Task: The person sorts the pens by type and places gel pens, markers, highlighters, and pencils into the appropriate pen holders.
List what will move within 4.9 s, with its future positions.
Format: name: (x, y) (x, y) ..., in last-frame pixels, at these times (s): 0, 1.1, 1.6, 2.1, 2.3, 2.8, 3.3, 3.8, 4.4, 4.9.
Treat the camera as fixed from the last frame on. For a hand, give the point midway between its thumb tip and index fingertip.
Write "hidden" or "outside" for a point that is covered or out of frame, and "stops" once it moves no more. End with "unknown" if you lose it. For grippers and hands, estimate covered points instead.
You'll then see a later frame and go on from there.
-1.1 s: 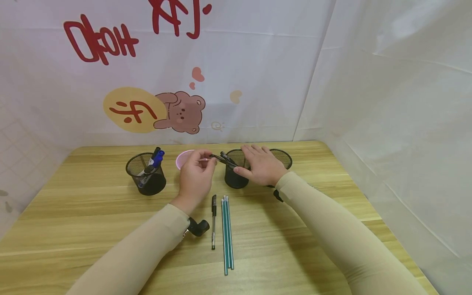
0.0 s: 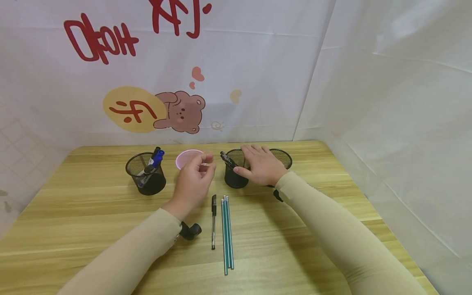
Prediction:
black gel pen: (214, 222) (214, 222) (213, 222) (210, 222) (206, 222) (203, 222) (205, 220) (207, 215) (210, 206) (212, 201)
left hand: (216, 162) (217, 198) (218, 201) (218, 202) (217, 202) (216, 202) (217, 199) (217, 194) (218, 185) (219, 180)

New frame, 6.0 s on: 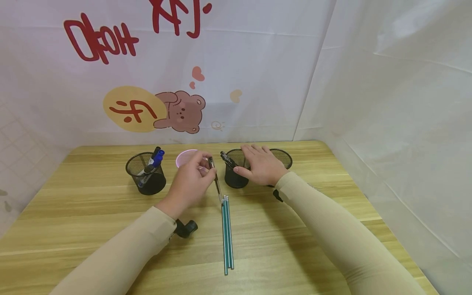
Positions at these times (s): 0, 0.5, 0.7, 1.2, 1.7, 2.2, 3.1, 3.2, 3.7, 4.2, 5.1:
black gel pen: (217, 181) (217, 173) (216, 167) (212, 159) (211, 152) (215, 152) (225, 158) (227, 159) (230, 162) (230, 162) hidden
left hand: (215, 164) (210, 157) (208, 154) (202, 149) (197, 145) (201, 147) (215, 151) (217, 151) (222, 153) (220, 154) (216, 163)

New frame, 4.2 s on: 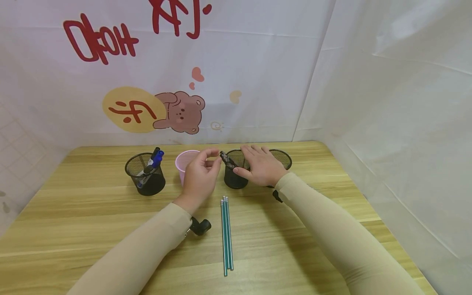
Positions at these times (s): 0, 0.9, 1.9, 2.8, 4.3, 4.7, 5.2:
left hand: (220, 155) (216, 163) (217, 186) (221, 199) (226, 212) (225, 211) (221, 211)
right hand: (237, 158) (242, 148) (270, 152) (273, 156) (273, 156) unknown

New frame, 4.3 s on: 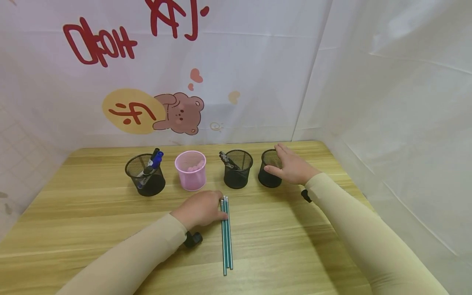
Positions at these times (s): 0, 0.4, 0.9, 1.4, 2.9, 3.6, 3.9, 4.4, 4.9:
green pencil: (223, 237) (221, 237) (214, 237) (210, 238) (209, 237) (220, 214) (229, 202) (234, 181) (235, 164)
left hand: (226, 212) (224, 211) (221, 211) (220, 209) (218, 207) (226, 181) (226, 171) (222, 156) (216, 145)

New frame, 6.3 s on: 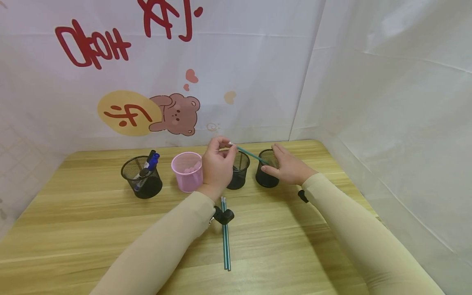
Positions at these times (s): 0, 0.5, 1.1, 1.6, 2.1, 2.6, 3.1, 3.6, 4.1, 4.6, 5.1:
green pencil: (224, 234) (224, 234) (224, 234) (224, 234) (224, 234) (224, 234) (224, 234) (223, 233) (218, 233) (213, 234) (211, 234)
left hand: (233, 144) (236, 146) (228, 152) (222, 176) (222, 195) (225, 202) (226, 203) (224, 204) (221, 205) (219, 206) (216, 208)

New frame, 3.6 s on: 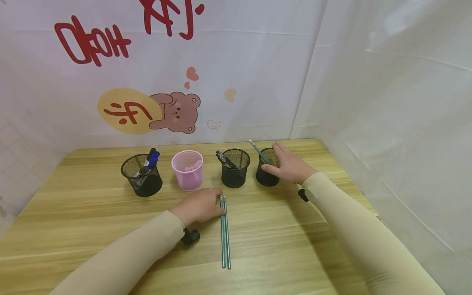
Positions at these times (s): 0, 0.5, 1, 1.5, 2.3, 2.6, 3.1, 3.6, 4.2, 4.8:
green pencil: (223, 232) (218, 232) (213, 234) (211, 233) (212, 226) (215, 220) (221, 206) (233, 187) (236, 163) (240, 149)
left hand: (224, 204) (221, 205) (219, 206) (216, 207) (220, 196) (223, 189) (226, 176) (226, 161) (220, 146) (218, 137)

